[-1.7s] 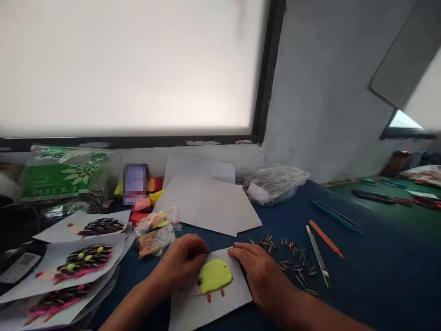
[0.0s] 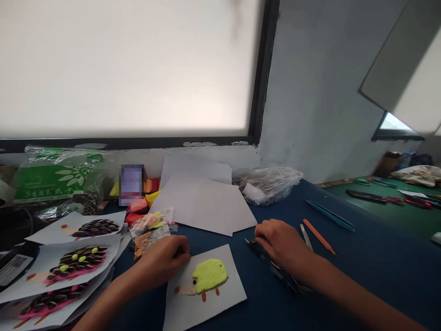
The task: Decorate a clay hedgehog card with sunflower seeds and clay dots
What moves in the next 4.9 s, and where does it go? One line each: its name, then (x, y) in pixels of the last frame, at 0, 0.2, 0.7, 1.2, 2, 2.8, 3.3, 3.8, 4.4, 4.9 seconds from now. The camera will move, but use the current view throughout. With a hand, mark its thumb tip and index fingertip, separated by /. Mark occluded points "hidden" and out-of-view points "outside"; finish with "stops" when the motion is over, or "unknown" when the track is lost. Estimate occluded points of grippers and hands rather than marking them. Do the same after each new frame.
striped sunflower seed: hidden hidden hidden hidden (229, 272) (210, 249) (213, 255) (211, 256) (199, 268) (199, 270)
left hand: (186, 255)/(185, 261) (185, 254)/(184, 262) (189, 255)/(188, 260) (191, 253)/(191, 259) (228, 272)/(228, 278) (193, 323)/(210, 249) (195, 326)/(212, 247) outside/(211, 249) (193, 330)/(213, 252) (196, 329)/(208, 247)
right hand: (260, 236)/(259, 245) (261, 238)/(255, 243) (256, 231)/(253, 237) (246, 254)/(235, 254) (229, 269)/(225, 276) (215, 248)/(213, 255) (215, 252)/(215, 260) (215, 252)/(215, 260) (205, 265)/(200, 270) (205, 266)/(203, 273)

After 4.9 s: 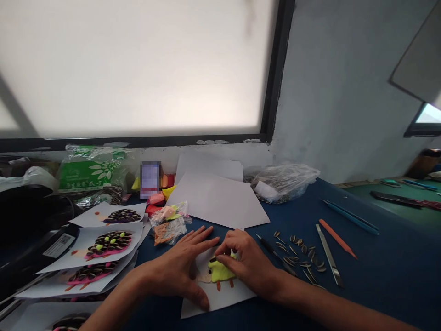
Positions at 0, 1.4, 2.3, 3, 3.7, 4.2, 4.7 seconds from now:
loose pile of sunflower seeds: (302, 256) (302, 256) (302, 256) (302, 256) (302, 256) (302, 256) (311, 268)
left hand: (211, 311)/(222, 240) (213, 252)/(215, 233) (214, 256)/(218, 234) (215, 254)/(220, 236) (210, 250)/(214, 231) (207, 314)/(216, 234) (208, 312)/(218, 234)
right hand: (218, 257)/(217, 263) (216, 261)/(215, 266) (216, 260)/(218, 270) (216, 260)/(219, 270) (222, 245)/(215, 248) (290, 242)/(275, 234) (282, 252)/(290, 261)

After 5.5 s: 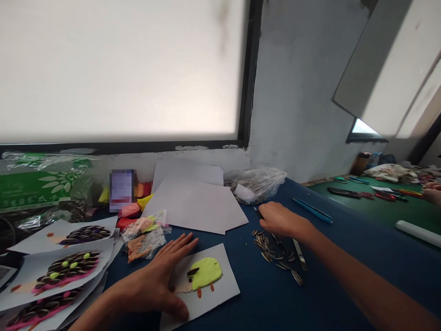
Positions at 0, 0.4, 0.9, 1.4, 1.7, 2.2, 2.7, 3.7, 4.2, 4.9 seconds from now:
black pen: (269, 229) (291, 246) (268, 246) (300, 244) (269, 247) (265, 241) (251, 227) (248, 224) stops
striped sunflower seed: hidden hidden hidden hidden hidden hidden hidden hidden (236, 233) (196, 251)
loose pile of sunflower seeds: (276, 254) (278, 256) (276, 259) (271, 255) (267, 258) (254, 255) (239, 237) stops
left hand: (188, 318)/(196, 240) (187, 318)/(196, 242) (189, 316)/(197, 241) (189, 317)/(197, 242) (189, 319)/(198, 242) (188, 320)/(198, 242) (189, 321)/(201, 249) (189, 324)/(202, 249) (190, 321)/(201, 250) (190, 322)/(201, 243)
right hand: (266, 224)/(266, 228) (288, 238)/(289, 243) (269, 237)/(272, 249) (281, 239)/(282, 230) (266, 238)/(268, 246) (262, 233)/(263, 239) (243, 220)/(242, 221) (230, 226)/(225, 228) (242, 238)/(241, 240) (201, 250)/(192, 254)

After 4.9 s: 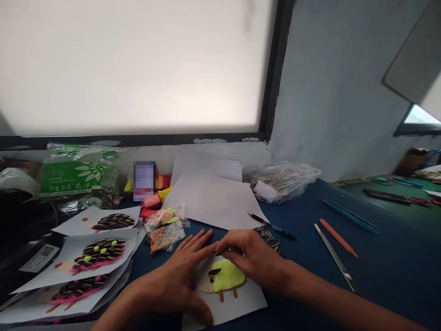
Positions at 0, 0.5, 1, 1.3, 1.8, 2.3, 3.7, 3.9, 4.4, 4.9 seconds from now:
striped sunflower seed: (218, 253) (218, 261) (216, 265) stops
left hand: (212, 329)/(221, 243) (213, 304)/(218, 241) (209, 244)/(211, 246) (214, 252)/(213, 261) (214, 259)/(212, 264) (214, 260)/(211, 265) (213, 261)/(211, 267) (215, 267)/(213, 265) (213, 265)/(212, 268) (212, 264)/(212, 269)
right hand: (222, 252)/(214, 256) (225, 257)/(218, 261) (223, 257)/(216, 268) (223, 257)/(215, 267) (222, 259)/(215, 268) (222, 260)/(216, 270) (225, 264)/(219, 274) stops

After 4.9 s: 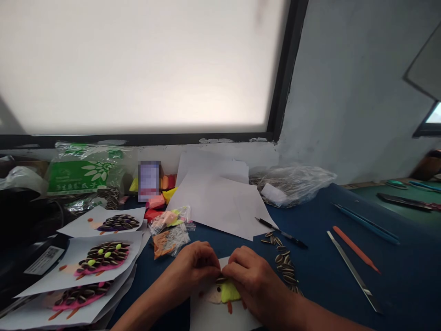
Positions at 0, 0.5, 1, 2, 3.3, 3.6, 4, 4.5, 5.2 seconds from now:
striped sunflower seed: hidden hidden hidden hidden hidden hidden (229, 255) (227, 256) (224, 266)
left hand: (219, 271)/(218, 277) (221, 273)/(219, 273) (220, 279)/(215, 282) (218, 279)/(215, 283) (215, 265)/(220, 268) (215, 265)/(220, 267) (214, 267)/(221, 268) (217, 261)/(222, 267) (214, 263)/(224, 267)
right hand: (234, 272)/(225, 284) (237, 270)/(221, 273) (230, 274)/(228, 286) (229, 273)/(228, 286) (266, 239)/(264, 242) (271, 236)/(265, 241) (236, 256)/(232, 260) (234, 255)/(229, 260) (234, 264)/(224, 269)

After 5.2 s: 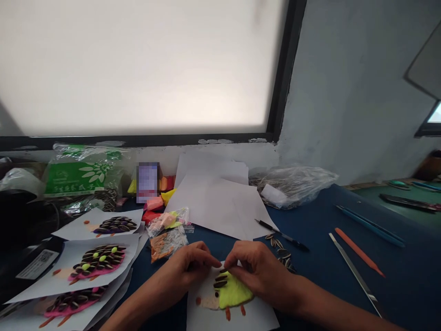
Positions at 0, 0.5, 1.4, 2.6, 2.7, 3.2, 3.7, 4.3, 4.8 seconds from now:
striped sunflower seed: (223, 270) (223, 258) (219, 261) (224, 272) stops
left hand: (213, 267)/(223, 271) (217, 264)/(224, 265) (219, 261)/(219, 268) (204, 270)/(222, 268) (205, 268)/(222, 268) (203, 271)/(221, 274) (205, 270)/(225, 275) (205, 272)/(224, 281) (205, 271)/(224, 275)
right hand: (233, 268)/(223, 273) (231, 255)/(224, 260) (225, 259)/(223, 266) (232, 269)/(224, 277) (231, 269)/(224, 278) (230, 270)/(224, 279) (231, 272)/(223, 282) (231, 271)/(224, 283) (238, 273)/(222, 274)

